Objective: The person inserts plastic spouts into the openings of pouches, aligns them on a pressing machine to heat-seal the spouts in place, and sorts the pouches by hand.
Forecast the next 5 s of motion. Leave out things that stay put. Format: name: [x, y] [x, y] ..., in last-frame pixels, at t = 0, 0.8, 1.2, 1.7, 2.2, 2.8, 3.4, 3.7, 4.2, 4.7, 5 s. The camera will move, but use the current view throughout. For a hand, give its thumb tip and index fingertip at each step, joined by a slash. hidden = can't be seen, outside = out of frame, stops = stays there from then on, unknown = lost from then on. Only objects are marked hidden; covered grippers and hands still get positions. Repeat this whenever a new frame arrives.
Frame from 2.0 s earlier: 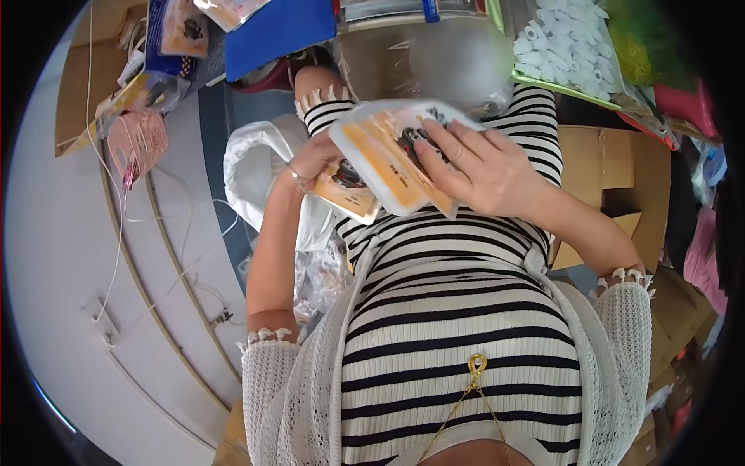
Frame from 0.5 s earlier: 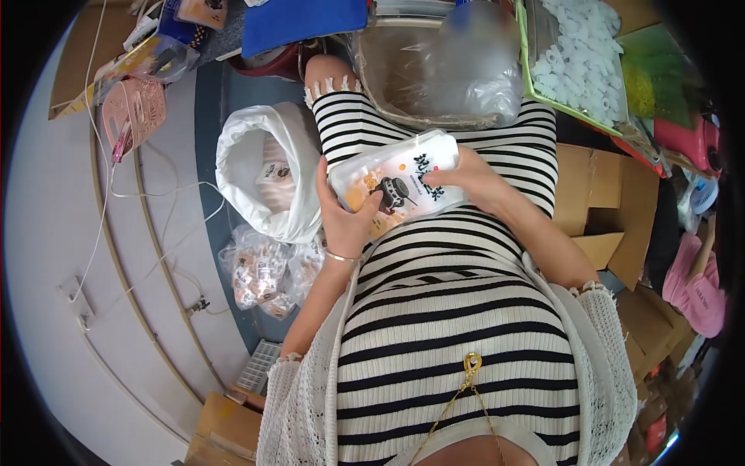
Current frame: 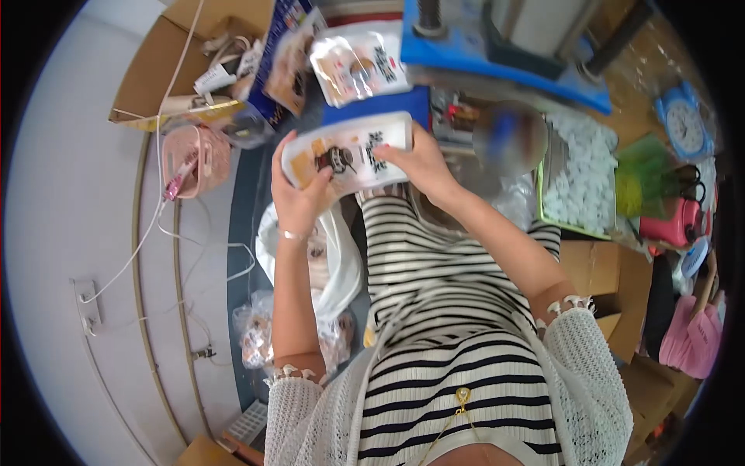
stack of printed pouches: [348, 156] [347, 86] [362, 97] [417, 80] stops
white printed pouch: hidden hidden hidden [406, 139] [490, 192] [482, 181] [484, 162] [484, 162] hidden hidden hidden
white printed pouch: hidden hidden hidden hidden hidden hidden [394, 104] [413, 129] [484, 174] [501, 189] [497, 198]
left hand: [331, 172]/[299, 136] [381, 110]/[376, 76] [405, 127]/[396, 94] [414, 145]/[409, 141] [493, 192]/[487, 195] [480, 160]/[480, 167] [429, 135]/[410, 114] [418, 148]/[420, 138] [474, 168]/[474, 170] [498, 186]/[492, 191] [498, 186]/[495, 190]
right hand: [378, 150]/[383, 129] [573, 162]/[573, 145] [568, 173]/[564, 159] [574, 168]/[572, 156] [519, 154]/[516, 148] [530, 150]/[530, 142] [573, 165]/[570, 153] [572, 159]/[569, 150] [569, 164]/[566, 156] [527, 146]/[526, 140] [508, 151]/[505, 142]

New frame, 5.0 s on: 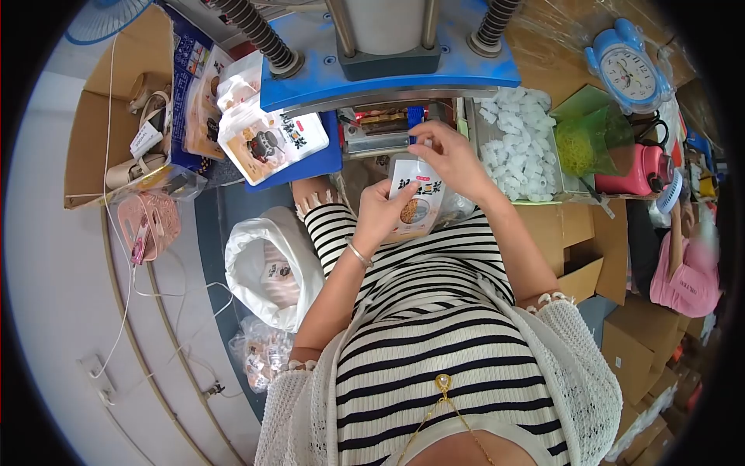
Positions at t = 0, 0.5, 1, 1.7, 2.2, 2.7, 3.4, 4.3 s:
white printed pouch: [414, 200] [399, 165] [398, 160] hidden hidden hidden hidden hidden
white printed pouch: hidden hidden [300, 149] [294, 139] [387, 169] [402, 182] [398, 164] hidden
white printed pouch: hidden hidden hidden hidden hidden hidden [307, 170] [399, 163]
white plastic spout: hidden hidden [475, 135] [429, 162] [429, 131] [399, 125] hidden hidden
left hand: [416, 185]/[417, 188] [391, 142]/[391, 147] [333, 173]/[315, 170] [306, 166]/[304, 150] [372, 179]/[368, 180] [397, 165]/[398, 170] [335, 179]/[320, 172] [391, 133]/[393, 142]
right hand: [415, 150]/[412, 140] [485, 120]/[485, 109] [477, 131]/[479, 126] [426, 169]/[429, 160] [429, 131]/[432, 119] [441, 137]/[445, 123] [491, 130]/[492, 121] [484, 128]/[486, 121]

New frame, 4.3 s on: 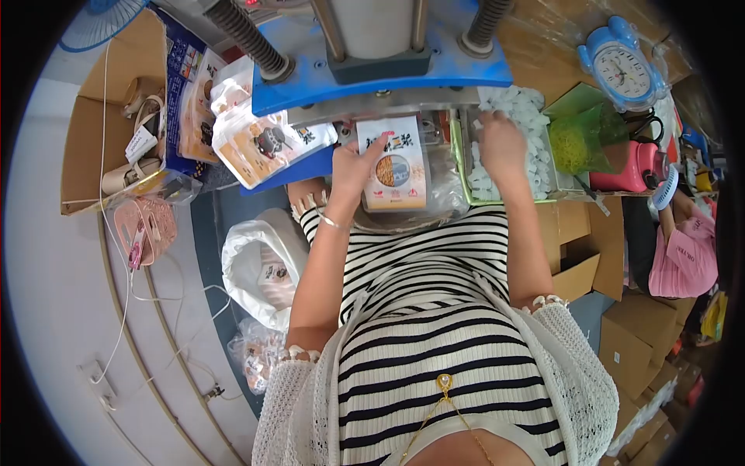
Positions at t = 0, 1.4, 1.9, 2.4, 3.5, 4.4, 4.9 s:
white printed pouch: hidden [419, 207] [405, 205] [407, 203] [392, 165] hidden hidden
white printed pouch: hidden hidden hidden hidden [304, 169] [412, 188] [391, 169]
white plastic spout: hidden [416, 133] [410, 151] [409, 152] hidden hidden hidden
white plastic spout: hidden hidden hidden hidden hidden [429, 128] [386, 117]
left hand: [383, 134]/[386, 143] [418, 198]/[420, 199] [404, 187]/[411, 191] [402, 189]/[404, 195] [332, 183]/[325, 165] [403, 183]/[399, 188] [378, 146]/[379, 155]
right hand: [477, 128]/[479, 121] [414, 141]/[419, 124] [405, 157]/[408, 147] [409, 156]/[410, 142] [483, 136]/[481, 126] [432, 135]/[435, 120] [461, 133]/[466, 120]

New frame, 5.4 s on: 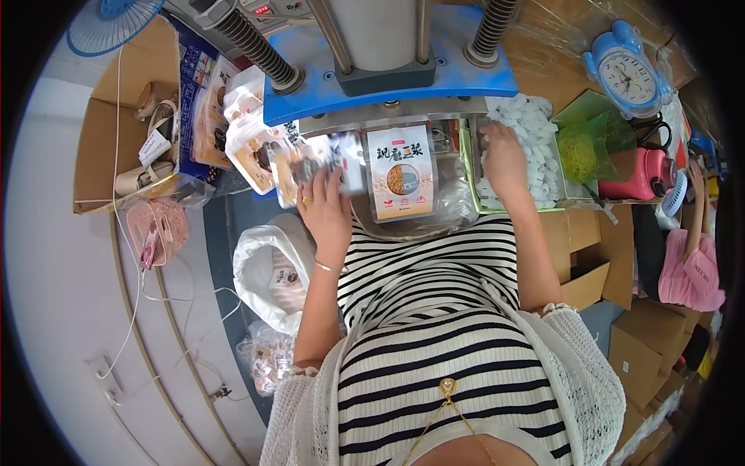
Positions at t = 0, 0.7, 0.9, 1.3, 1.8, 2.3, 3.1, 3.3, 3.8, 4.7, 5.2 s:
white printed pouch: [317, 167] [412, 200] [400, 176] [401, 171] [401, 171] hidden hidden hidden hidden hidden hidden
white printed pouch: hidden hidden hidden [297, 155] [374, 185] [410, 192] [401, 172] [401, 172] hidden hidden hidden
white printed pouch: hidden hidden hidden hidden [309, 163] [309, 163] [350, 179] [407, 190] [405, 175] [382, 159] hidden
white printed pouch: hidden hidden hidden hidden hidden hidden hidden hidden hidden [411, 198] [405, 173]
white plastic spout: hidden [419, 147] [395, 126] hidden hidden hidden hidden hidden hidden hidden hidden
white plastic spout: hidden hidden hidden hidden [451, 145] [409, 135] hidden hidden hidden hidden hidden
white plastic spout: hidden hidden hidden hidden hidden hidden [460, 145] [421, 143] [413, 139] [397, 133] hidden
left hand: [339, 177]/[328, 173] [409, 190]/[409, 194] [393, 155]/[396, 161] [335, 160]/[316, 148] [367, 188]/[359, 182] [402, 170]/[406, 175] [349, 191]/[338, 190] [401, 192]/[394, 193] [390, 149]/[395, 158] [406, 187]/[404, 192] [386, 151]/[384, 159]
right hand: [493, 143]/[489, 130] [421, 153]/[415, 147] [468, 131]/[468, 116] [487, 137]/[484, 126] [452, 147]/[450, 134] [451, 141]/[451, 128] [462, 143]/[462, 134] [425, 146]/[424, 134] [486, 142]/[489, 132] [418, 154]/[412, 147] [494, 172]/[495, 165]

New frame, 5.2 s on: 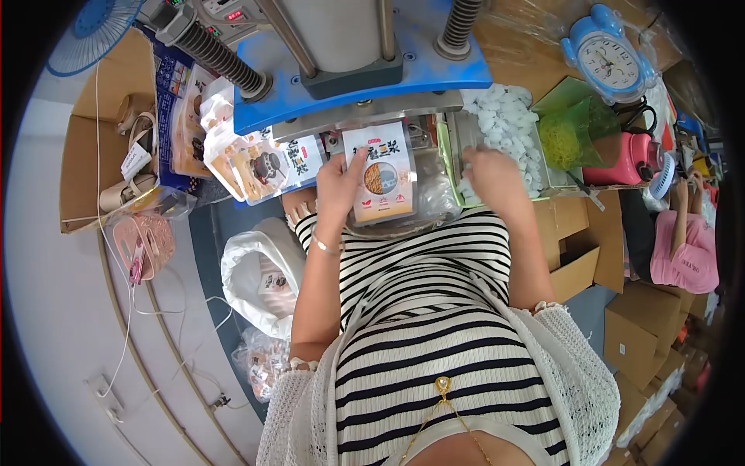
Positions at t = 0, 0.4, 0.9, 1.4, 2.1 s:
white printed pouch: [277, 167] [293, 180] [372, 196] [401, 206] [378, 170]
white printed pouch: hidden hidden [256, 160] [256, 160] [278, 166]
white plastic spout: [385, 146] [379, 141] [371, 134] hidden hidden
left hand: [362, 151]/[360, 158] [317, 189]/[313, 179] [357, 192]/[352, 190] [394, 185]/[396, 195] [327, 180]/[309, 164]
right hand: [474, 165]/[475, 157] [467, 145]/[470, 136] [467, 144]/[461, 133] [400, 152]/[394, 140] [465, 138]/[463, 128]

